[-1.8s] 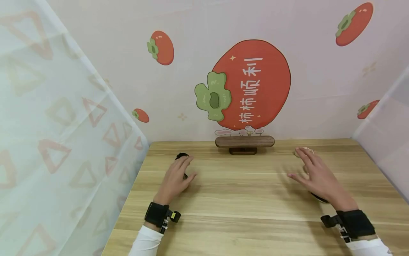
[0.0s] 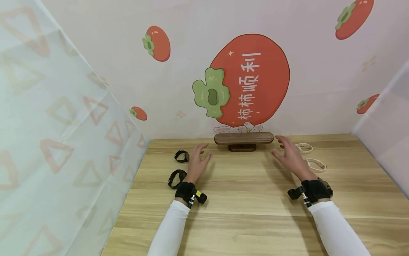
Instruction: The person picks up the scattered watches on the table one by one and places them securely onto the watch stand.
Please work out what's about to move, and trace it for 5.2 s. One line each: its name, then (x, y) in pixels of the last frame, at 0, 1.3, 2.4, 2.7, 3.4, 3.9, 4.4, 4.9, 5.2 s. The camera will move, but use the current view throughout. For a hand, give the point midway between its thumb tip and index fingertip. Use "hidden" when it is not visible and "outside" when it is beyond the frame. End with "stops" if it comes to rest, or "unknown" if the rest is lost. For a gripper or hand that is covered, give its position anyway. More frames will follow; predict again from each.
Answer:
wooden watch stand: (243, 140) (243, 140) (243, 142) (243, 144) (243, 149) (244, 155) (245, 160) stops
left hand: (207, 149) (214, 140) (214, 142) (214, 143) (214, 149) (214, 155) (214, 159) (212, 162) (212, 163)
right hand: (272, 144) (270, 138) (269, 140) (270, 141) (271, 148) (273, 154) (274, 158) (273, 161) (273, 161)

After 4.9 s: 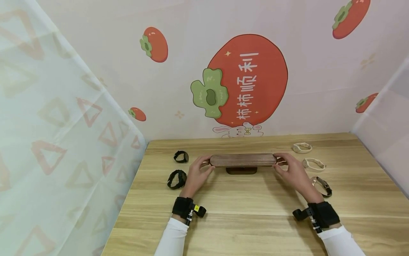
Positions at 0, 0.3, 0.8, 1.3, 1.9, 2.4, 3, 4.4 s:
left hand: (211, 162) (211, 163) (210, 163) (211, 163) (210, 162) (204, 160) (192, 157) (183, 157)

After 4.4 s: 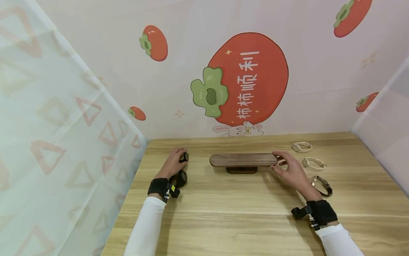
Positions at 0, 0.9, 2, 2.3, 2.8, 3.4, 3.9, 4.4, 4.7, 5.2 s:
slim black watch with blue dial: (183, 157) (183, 158) (185, 157) (188, 157) (191, 158) (195, 159) (197, 159) (200, 159) (203, 159) (209, 159)
left hand: (183, 157) (183, 158) (185, 157) (188, 158) (190, 158) (194, 160) (196, 160) (200, 160) (203, 161) (210, 161)

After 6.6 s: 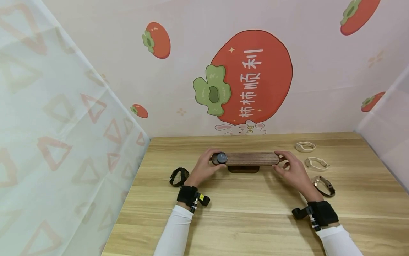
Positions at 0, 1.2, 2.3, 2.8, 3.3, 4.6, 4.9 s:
slim black watch with blue dial: (221, 158) (221, 159) (229, 159) (230, 159) (233, 159) (238, 158) (238, 158)
left hand: (221, 160) (218, 160) (226, 160) (228, 160) (231, 160) (235, 159) (236, 160)

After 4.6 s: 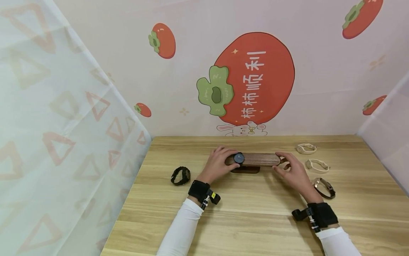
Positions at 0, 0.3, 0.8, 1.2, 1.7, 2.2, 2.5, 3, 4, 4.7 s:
left hand: (237, 159) (237, 160) (237, 159) (237, 159) (231, 159) (221, 159) (213, 160) (202, 164) (187, 175) (183, 175)

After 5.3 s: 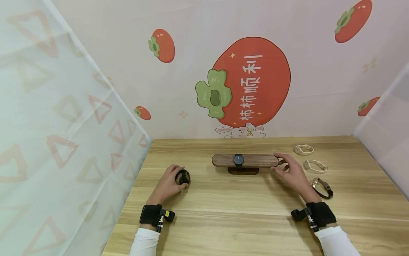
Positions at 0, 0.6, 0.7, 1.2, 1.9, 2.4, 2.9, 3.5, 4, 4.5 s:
chunky black sports watch: (182, 178) (183, 178) (183, 177) (185, 174) (192, 168) (198, 166) (199, 164) (206, 161) (210, 160) (214, 160)
left hand: (182, 176) (182, 177) (182, 176) (185, 173) (190, 168) (195, 167) (197, 164) (203, 162) (208, 161) (211, 160)

